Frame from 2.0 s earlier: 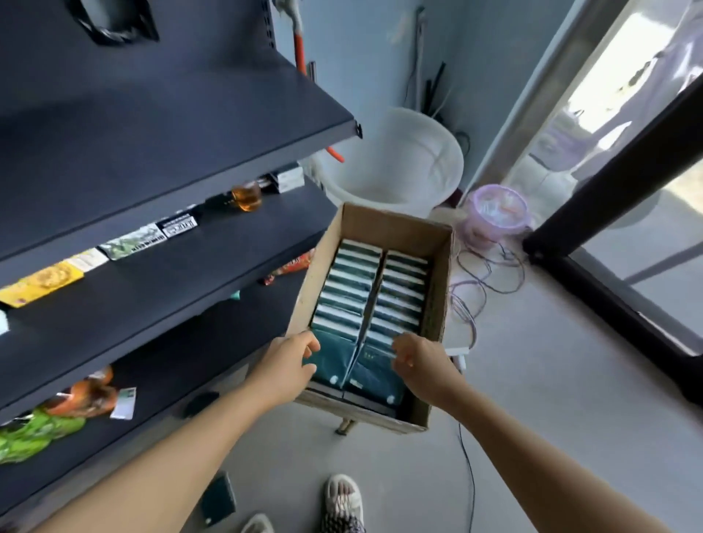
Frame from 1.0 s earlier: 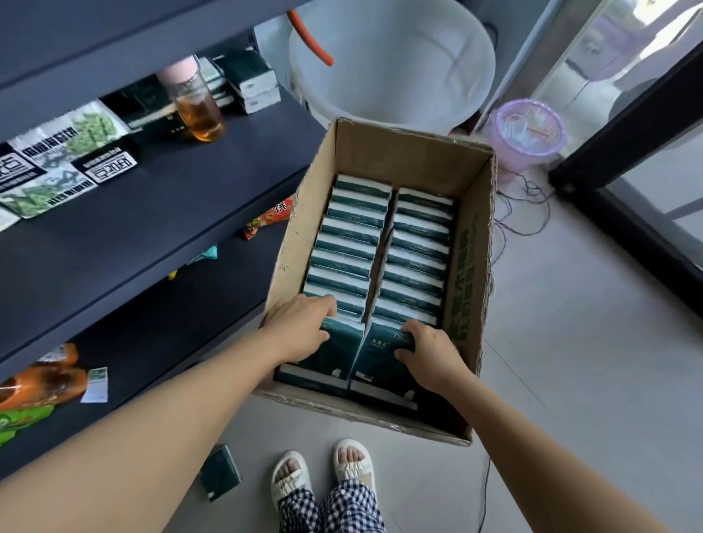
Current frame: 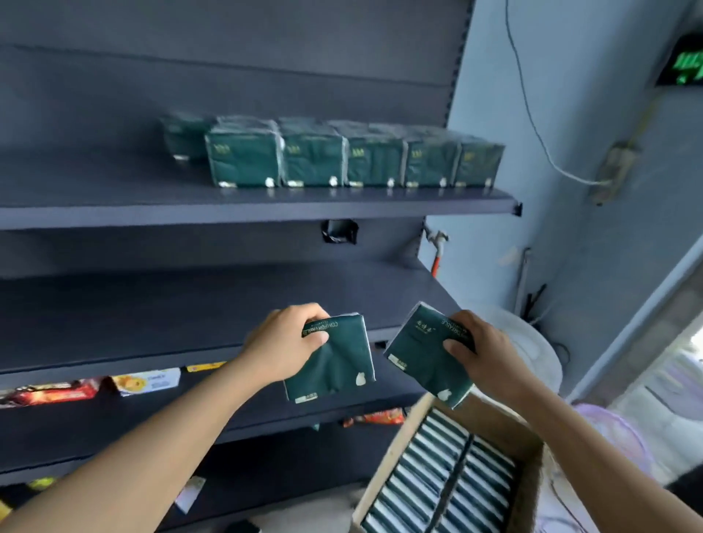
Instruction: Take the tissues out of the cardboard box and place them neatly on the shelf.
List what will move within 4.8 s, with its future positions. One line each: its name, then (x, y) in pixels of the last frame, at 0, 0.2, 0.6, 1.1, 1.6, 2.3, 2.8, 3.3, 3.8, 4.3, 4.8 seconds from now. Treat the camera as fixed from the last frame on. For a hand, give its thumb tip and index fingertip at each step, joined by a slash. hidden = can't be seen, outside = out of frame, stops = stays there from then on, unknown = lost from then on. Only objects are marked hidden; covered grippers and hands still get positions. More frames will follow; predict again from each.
green tissue pack: (330, 358) (236, 328) (26, 236) (16, 131) (80, 121) (111, 134) (184, 132) (197, 142) (188, 144) stops
green tissue pack: (431, 354) (361, 309) (216, 223) (148, 110) (188, 126) (202, 147) (205, 127) (205, 127) (205, 127) (205, 127) hidden
left hand: (322, 330)/(330, 328) (233, 298)/(243, 295) (44, 207)/(49, 206) (21, 112)/(35, 111) (78, 111)/(88, 106) (109, 125)/(117, 121) (185, 121)/(190, 112) (190, 148)/(182, 114) (187, 131)/(172, 101) (127, 114)/(128, 89) (214, 287)/(229, 270)
right hand: (448, 337)/(444, 322) (378, 291)/(373, 278) (231, 201)/(226, 188) (147, 86)/(151, 76) (182, 106)/(184, 98) (201, 137)/(200, 114) (224, 98)/(225, 73) (237, 112)/(240, 87) (238, 112)/(242, 86) (212, 110)/(220, 80) (280, 306)/(294, 284)

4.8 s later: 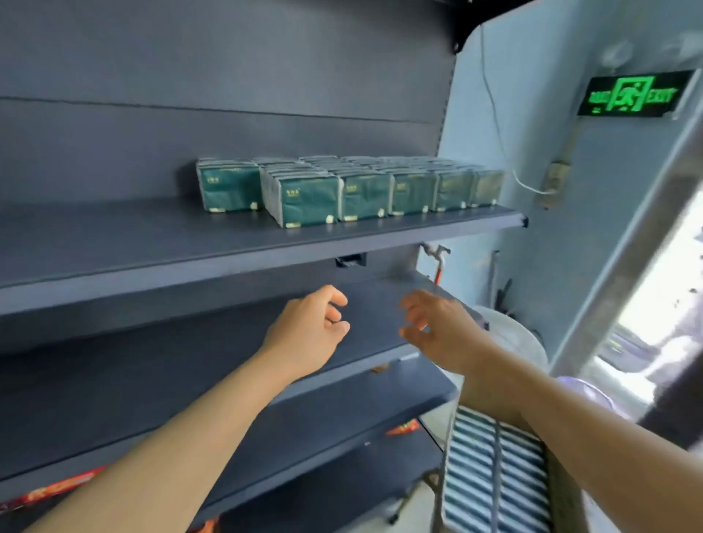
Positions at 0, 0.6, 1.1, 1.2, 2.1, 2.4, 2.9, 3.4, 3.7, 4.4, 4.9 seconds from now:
green tissue pack: hidden (479, 486) (479, 486) (479, 486) (466, 496) (468, 498) (486, 457) (471, 385) (418, 336) (170, 247) (147, 203)
green tissue pack: hidden (528, 504) (528, 504) (528, 504) (513, 515) (514, 514) (537, 465) (538, 376) (499, 315) (288, 200) (220, 162)
left hand: (343, 320)/(348, 301) (501, 459)/(502, 446) (499, 493)/(497, 481) (492, 492)/(490, 481) (452, 484)/(461, 479) (453, 482)/(465, 482) (482, 449)/(479, 437) (464, 371)/(465, 368) (411, 320)/(413, 319) (140, 218)/(144, 215) (125, 177)/(128, 172)
right hand: (400, 326)/(400, 305) (562, 461)/(560, 447) (543, 496)/(542, 487) (534, 499)/(534, 490) (530, 526)/(518, 502) (536, 525)/(520, 506) (547, 460)/(544, 448) (545, 365)/(537, 350) (504, 301)/(497, 287) (299, 178)/(296, 166) (221, 143)/(222, 133)

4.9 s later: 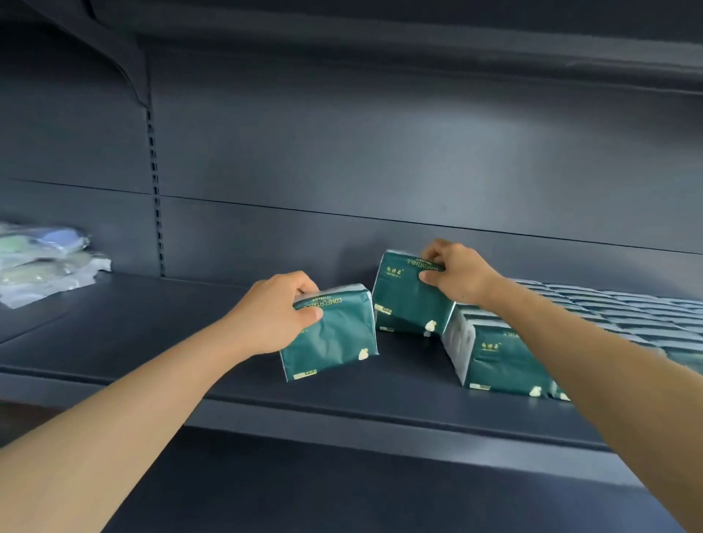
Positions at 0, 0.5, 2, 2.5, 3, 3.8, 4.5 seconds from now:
green tissue pack: (328, 332) (339, 326) (420, 326) (411, 323) stops
green tissue pack: (413, 295) (412, 319) (427, 296) (427, 296) hidden hidden hidden
left hand: (318, 309)/(322, 302) (328, 308)/(334, 302) (405, 323)/(403, 283) (420, 326)/(416, 294) outside outside outside
right hand: (420, 273)/(422, 260) (415, 302)/(419, 287) (483, 285)/(487, 262) (525, 342)/(532, 307) outside outside outside

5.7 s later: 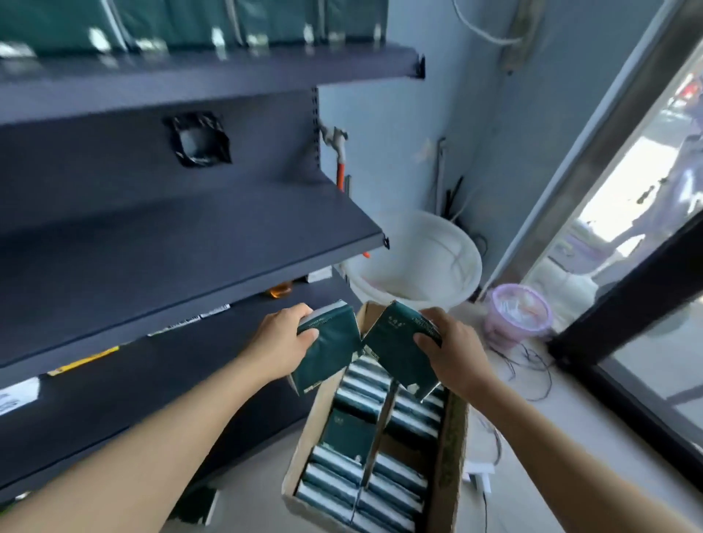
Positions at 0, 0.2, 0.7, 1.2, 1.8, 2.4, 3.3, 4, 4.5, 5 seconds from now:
green tissue pack: (327, 345) (264, 313) outside hidden outside outside outside outside stops
green tissue pack: (404, 347) (365, 303) outside hidden outside outside outside hidden hidden hidden
left hand: (314, 325)/(316, 323) (246, 286)/(249, 292) outside unknown
right hand: (417, 330)/(418, 309) (384, 279)/(379, 259) outside outside outside outside outside outside (190, 347)/(221, 290) (425, 420)/(433, 397)

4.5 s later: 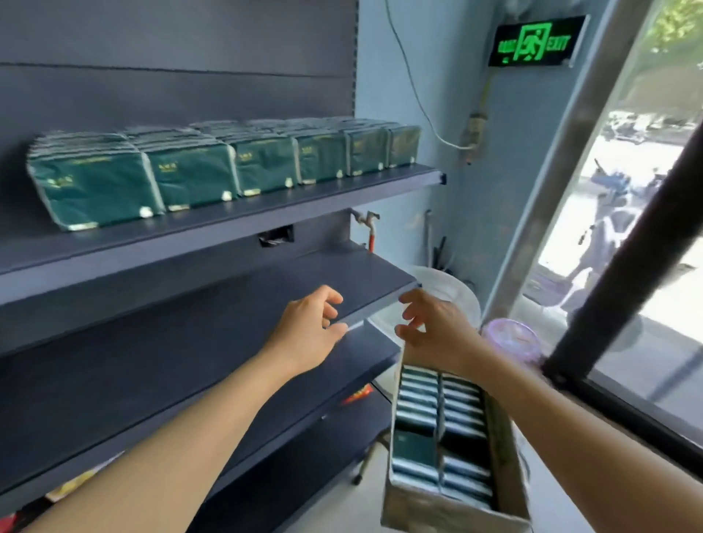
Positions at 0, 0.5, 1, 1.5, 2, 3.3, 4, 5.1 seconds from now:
green tissue pack: (416, 419) (416, 419) (416, 419) (417, 421) (421, 416) (282, 283) outside outside
green tissue pack: (464, 430) (464, 430) (464, 430) (456, 430) (458, 424) (361, 255) (18, 187) outside
left hand: (343, 323)/(342, 302) (433, 387)/(433, 378) (423, 422)/(422, 408) (406, 422)/(413, 409) (410, 410)/(417, 402) (268, 263)/(267, 259) outside outside
right hand: (397, 325)/(399, 298) (490, 390)/(489, 377) (469, 424)/(469, 415) (469, 442)/(464, 423) (468, 430)/(466, 419) (364, 233)/(361, 223) (16, 143)/(26, 134) outside

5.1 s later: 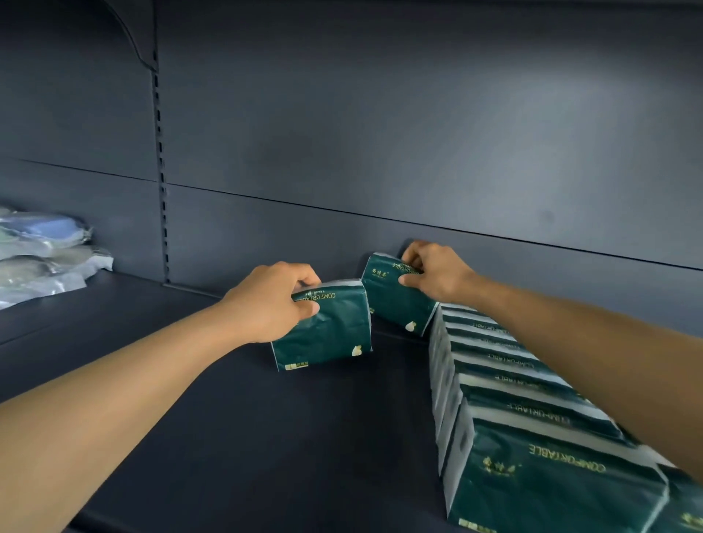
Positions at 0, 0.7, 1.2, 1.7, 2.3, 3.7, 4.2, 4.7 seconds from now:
green tissue pack: (323, 325) (329, 323) (386, 316) (401, 325) (397, 329) hidden hidden hidden
green tissue pack: (400, 292) (399, 314) (407, 289) (407, 289) (407, 289) hidden hidden hidden
left hand: (318, 304)/(325, 294) (325, 303)/(330, 293) (385, 298)/(387, 285) (382, 318)/(382, 279) (387, 284)/(381, 244) unknown
right hand: (398, 279)/(405, 267) (417, 295)/(421, 286) (452, 266)/(457, 251) (471, 286)/(472, 264) (517, 283)/(525, 249) unknown

